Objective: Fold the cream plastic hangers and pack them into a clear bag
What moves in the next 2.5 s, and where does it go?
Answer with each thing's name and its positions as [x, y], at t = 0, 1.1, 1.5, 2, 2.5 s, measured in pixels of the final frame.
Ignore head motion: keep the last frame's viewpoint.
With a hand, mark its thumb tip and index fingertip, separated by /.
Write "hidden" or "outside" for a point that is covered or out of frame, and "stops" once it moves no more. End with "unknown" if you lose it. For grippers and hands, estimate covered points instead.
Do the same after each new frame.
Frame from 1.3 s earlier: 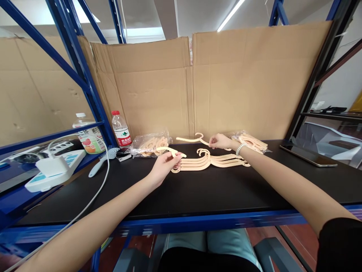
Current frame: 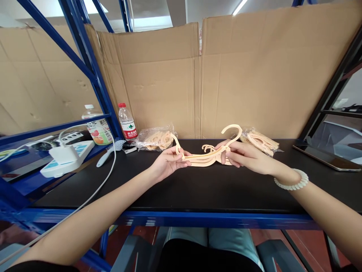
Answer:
cream plastic hanger end piece: [177, 144] [177, 146] [174, 146] [166, 146] [171, 146]
left hand: [185, 156]/[182, 157] [186, 159]/[180, 156] [185, 158]/[177, 154] [185, 153]/[177, 154] [162, 148]/[162, 146]
right hand: [226, 155]/[219, 158] [226, 155]/[218, 158] [222, 155]/[214, 156] [220, 151]/[215, 146] [222, 146]/[224, 145]

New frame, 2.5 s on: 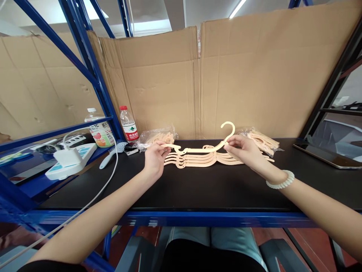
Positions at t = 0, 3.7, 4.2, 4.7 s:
cream plastic folding hanger: [223, 144] [210, 146] stops

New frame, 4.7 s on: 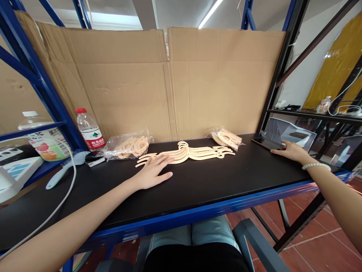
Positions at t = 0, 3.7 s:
left hand: [172, 173]/[174, 159] [164, 171]/[170, 152]

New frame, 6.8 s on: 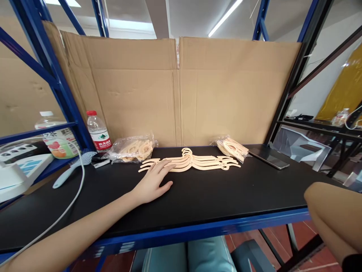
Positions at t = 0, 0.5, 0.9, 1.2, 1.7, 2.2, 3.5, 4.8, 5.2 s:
left hand: [169, 180]/[176, 166] [169, 181]/[176, 167] [169, 179]/[175, 168] [166, 175]/[170, 168] [165, 174]/[168, 171] [164, 174]/[168, 172] [161, 166]/[165, 165] [166, 170]/[172, 163] [166, 169]/[172, 163]

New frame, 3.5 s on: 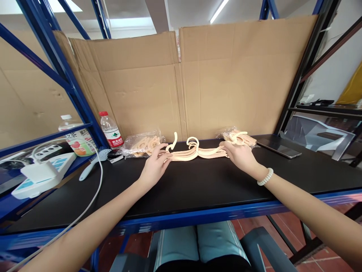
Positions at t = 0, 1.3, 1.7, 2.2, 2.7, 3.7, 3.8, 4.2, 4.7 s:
cream plastic folding hanger: [197, 153] [203, 153] [202, 153] [201, 154] [195, 157] [195, 162] [195, 164] [193, 170] [191, 178]
left hand: [169, 158]/[173, 157] [174, 162]/[180, 156] [174, 161]/[179, 156] [171, 156]/[176, 152] [187, 145]/[186, 144] [191, 155]/[192, 149] [191, 154]/[192, 149] [192, 157]/[192, 154] [192, 163]/[188, 165]
right hand: [225, 147]/[221, 145] [225, 141]/[237, 138] [225, 142]/[228, 131] [222, 144]/[221, 142] [195, 143]/[194, 144] [195, 156]/[197, 159] [194, 157]/[197, 160] [192, 167]/[190, 165] [189, 171]/[200, 175]

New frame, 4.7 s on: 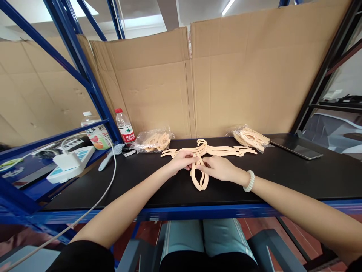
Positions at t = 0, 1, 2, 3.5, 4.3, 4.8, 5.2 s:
cream plastic folding hanger: [204, 146] [204, 146] [204, 146] [206, 146] [201, 137] [201, 136] [204, 146]
left hand: [200, 159]/[197, 162] [161, 141]/[159, 141] [166, 141]/[162, 131] [184, 152]/[186, 154] [181, 144]/[180, 145] [179, 143]/[181, 140] [185, 146]/[183, 144]
right hand: [197, 167]/[208, 171] [202, 159]/[211, 166] [233, 140]/[234, 144] [236, 150]/[236, 151] [222, 140]/[221, 134] [224, 133]/[220, 130] [225, 131]/[224, 129]

